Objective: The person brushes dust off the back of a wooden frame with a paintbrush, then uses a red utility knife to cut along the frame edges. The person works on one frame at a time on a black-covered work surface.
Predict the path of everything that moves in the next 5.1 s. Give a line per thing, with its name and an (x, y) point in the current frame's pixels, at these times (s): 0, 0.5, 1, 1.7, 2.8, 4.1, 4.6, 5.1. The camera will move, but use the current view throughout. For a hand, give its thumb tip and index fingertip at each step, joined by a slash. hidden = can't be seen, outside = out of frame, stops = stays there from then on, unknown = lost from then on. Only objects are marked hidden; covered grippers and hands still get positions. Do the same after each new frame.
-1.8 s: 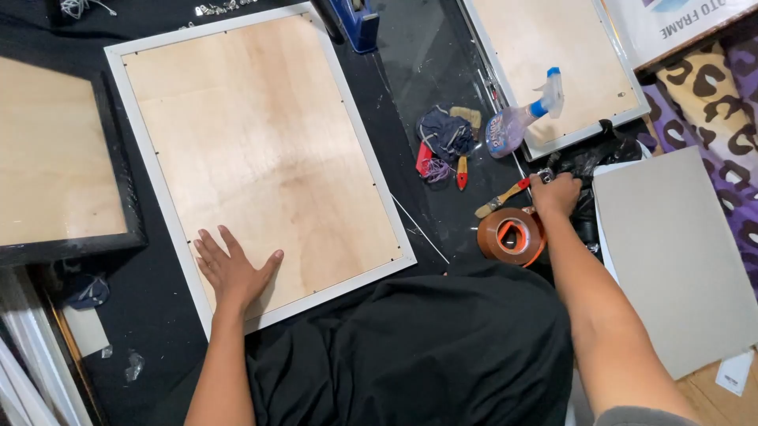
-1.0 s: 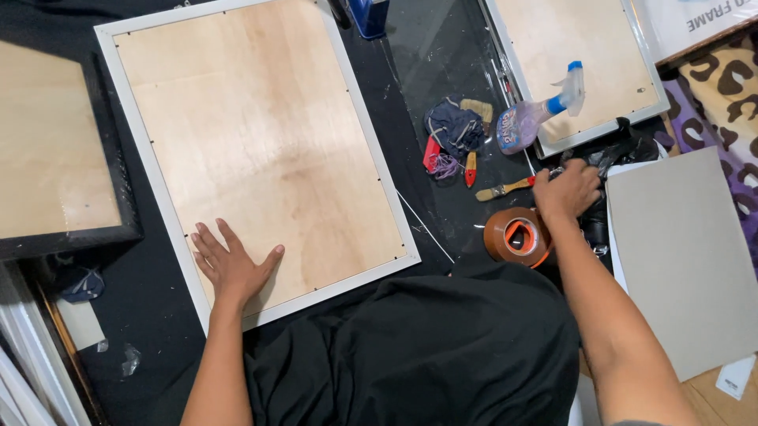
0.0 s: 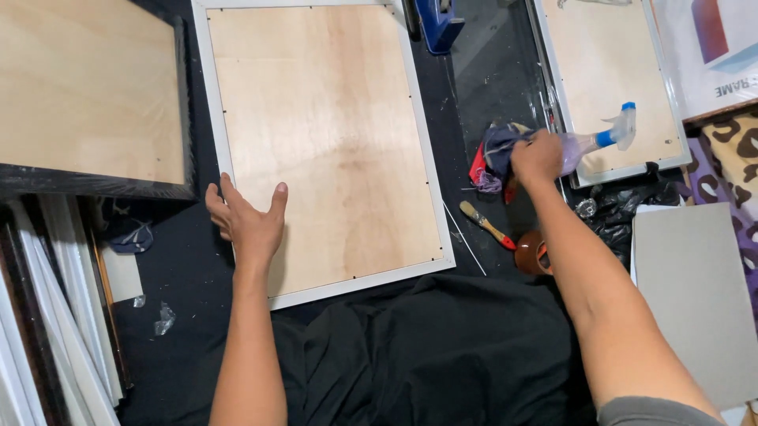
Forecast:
wide paintbrush with red-tipped wooden handle: (516, 160) (518, 159) (527, 150) (403, 230) (395, 247) (353, 240) (350, 248) (299, 265)
left hand: (287, 187)/(227, 178) (260, 181)/(193, 173) (174, 188)/(112, 184) (134, 201)/(145, 179) (267, 186)/(241, 188) (212, 170)/(193, 175) (126, 186)/(133, 175) (126, 187)/(142, 175)
right hand: (524, 139)/(530, 139) (507, 186)/(518, 187) (547, 124)/(541, 125) (392, 236)/(400, 233) (388, 261)/(395, 257) (345, 253)/(350, 247) (334, 250)/(343, 253) (279, 264)/(287, 270)

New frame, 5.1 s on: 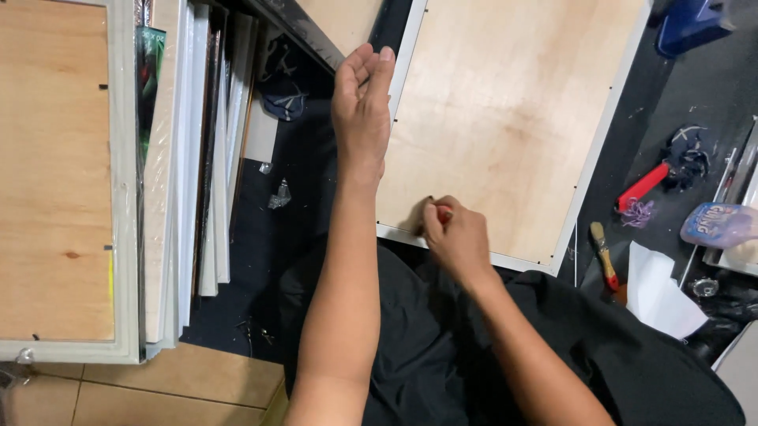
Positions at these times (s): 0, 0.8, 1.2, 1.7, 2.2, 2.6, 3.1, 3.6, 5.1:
wide paintbrush with red-tipped wooden handle: (438, 209) (408, 141) (471, 150) (607, 148) (470, 86) (502, 120) (593, 107) (437, 50) (547, 64)
left hand: (385, 54)/(371, 45) (376, 53)/(362, 50) (379, 59)/(372, 59) (405, 63)/(388, 63) (416, 108)/(387, 88) (436, 131)/(398, 100) (446, 138)/(397, 101) (449, 133)/(400, 94) (460, 121)/(393, 90)
right hand: (435, 202)/(431, 210) (422, 132)/(411, 140) (469, 146)/(462, 153) (594, 147)/(586, 155) (487, 86)/(474, 87) (500, 120)/(497, 127) (584, 106)/(578, 106) (454, 45)/(444, 43) (542, 64)/(543, 54)

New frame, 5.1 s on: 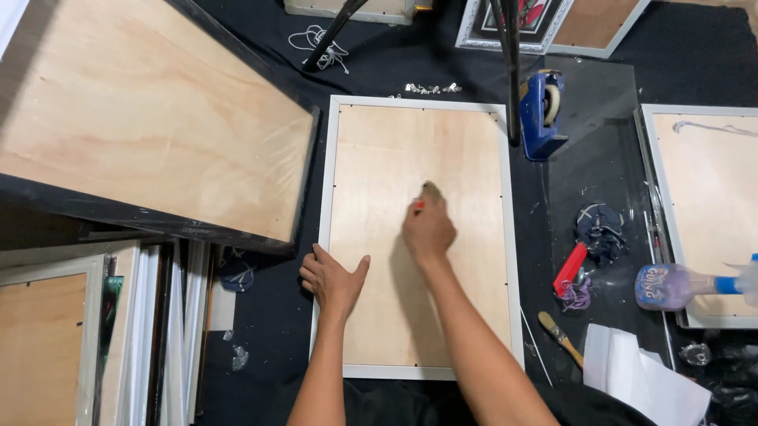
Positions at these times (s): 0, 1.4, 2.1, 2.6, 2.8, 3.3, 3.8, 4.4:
wide paintbrush with red-tipped wooden handle: (424, 199) (443, 132) (451, 123) (445, 103) (493, 112) (342, 93) (326, 104) (424, 108)
left hand: (369, 258)/(315, 246) (355, 248)/(314, 245) stops
right hand: (417, 202)/(421, 192) (429, 140)/(440, 129) (445, 129)/(447, 123) (440, 106)/(443, 103) (484, 112)/(490, 111) (345, 83)/(346, 92) (339, 97)/(336, 99) (419, 108)/(422, 108)

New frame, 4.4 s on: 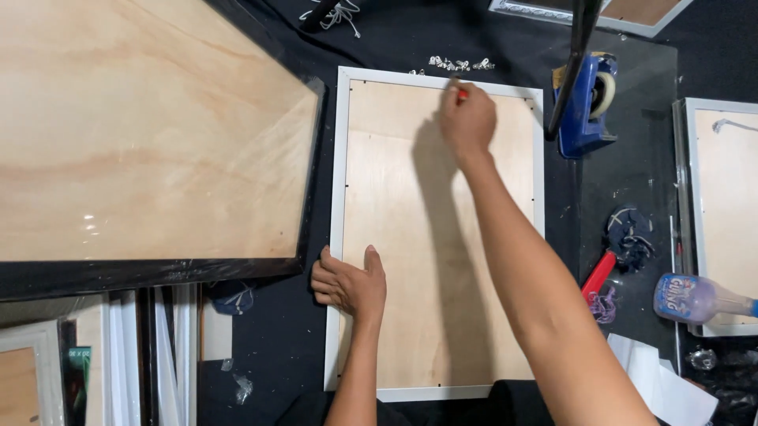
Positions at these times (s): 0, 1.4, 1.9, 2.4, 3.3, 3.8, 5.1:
wide paintbrush with red-tipped wooden handle: (458, 90) (534, 174) (364, 186) (461, 224) (400, 283) (548, 322) (393, 375)
left hand: (370, 253)/(327, 250) (368, 258)/(330, 251) (357, 271)/(324, 251) (358, 258)/(323, 257) (333, 274)/(322, 267) (349, 283)/(312, 272) (333, 284)/(344, 304)
right hand: (454, 90)/(455, 90) (518, 173)/(522, 172) (368, 194)/(368, 184) (457, 231)/(456, 229) (391, 294)/(393, 283) (536, 326)/(535, 316) (399, 390)/(395, 369)

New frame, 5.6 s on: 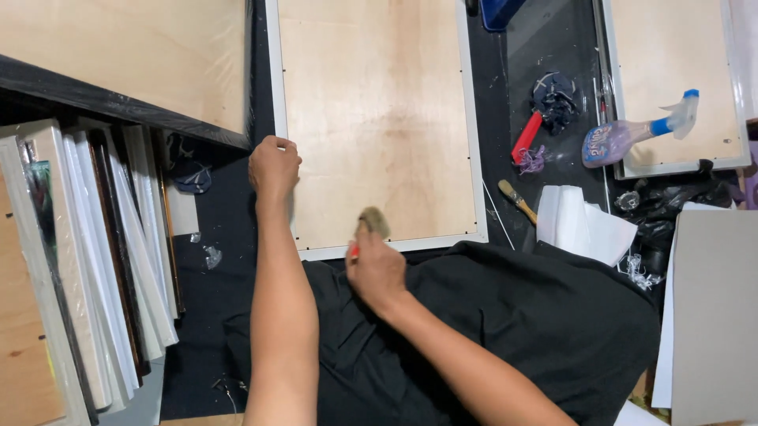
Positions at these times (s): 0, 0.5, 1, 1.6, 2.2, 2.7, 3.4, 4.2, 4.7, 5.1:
wide paintbrush with red-tipped wooden handle: (367, 230) (385, 193) (290, 156) outside outside outside (472, 177) outside (444, 118) (382, 228)
left hand: (289, 148)/(291, 149) (265, 124)/(246, 114) (248, 119)/(235, 125) (276, 113)/(274, 118) (297, 121)/(282, 117) (307, 125)/(296, 122) (311, 129)/(294, 122) (302, 125)/(281, 116) (294, 126)/(271, 118) (280, 128)/(255, 118)
right hand: (354, 247)/(358, 232) (378, 200)/(381, 195) (291, 153)/(287, 153) outside outside outside (482, 173)/(474, 171) outside (439, 116)/(447, 122) (367, 242)/(374, 240)

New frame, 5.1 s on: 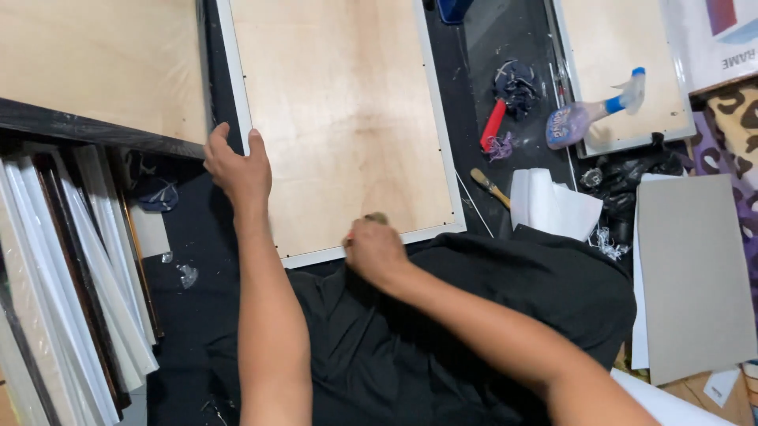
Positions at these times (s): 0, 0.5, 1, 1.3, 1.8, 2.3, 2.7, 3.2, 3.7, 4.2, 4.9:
wide paintbrush with red-tipped wooden handle: (367, 226) (418, 138) (471, 121) (487, 110) stops
red utility knife with purple string: (493, 124) (493, 124) (493, 124) (493, 124) (509, 114) (529, 115) (558, 97) (452, 150) (357, 207) (297, 246) (292, 247)
left hand: (253, 134)/(226, 126) (257, 139)/(230, 133) (278, 144)/(249, 136) (279, 144)/(251, 138) (280, 143)/(253, 137) (262, 130)/(234, 125) (256, 130)/(226, 123) (241, 152)/(217, 145) (268, 244)/(263, 251) (274, 235)/(262, 242) (272, 235)/(266, 238)
right hand: (353, 241)/(360, 239) (419, 171)/(411, 155) (454, 156)/(459, 142) (475, 144)/(475, 135) (499, 130)/(514, 125) (538, 120)/(539, 131) (559, 95)/(547, 104) (445, 130)/(448, 157) (364, 221)/(359, 196) (313, 255)/(299, 241) (307, 256)/(298, 243)

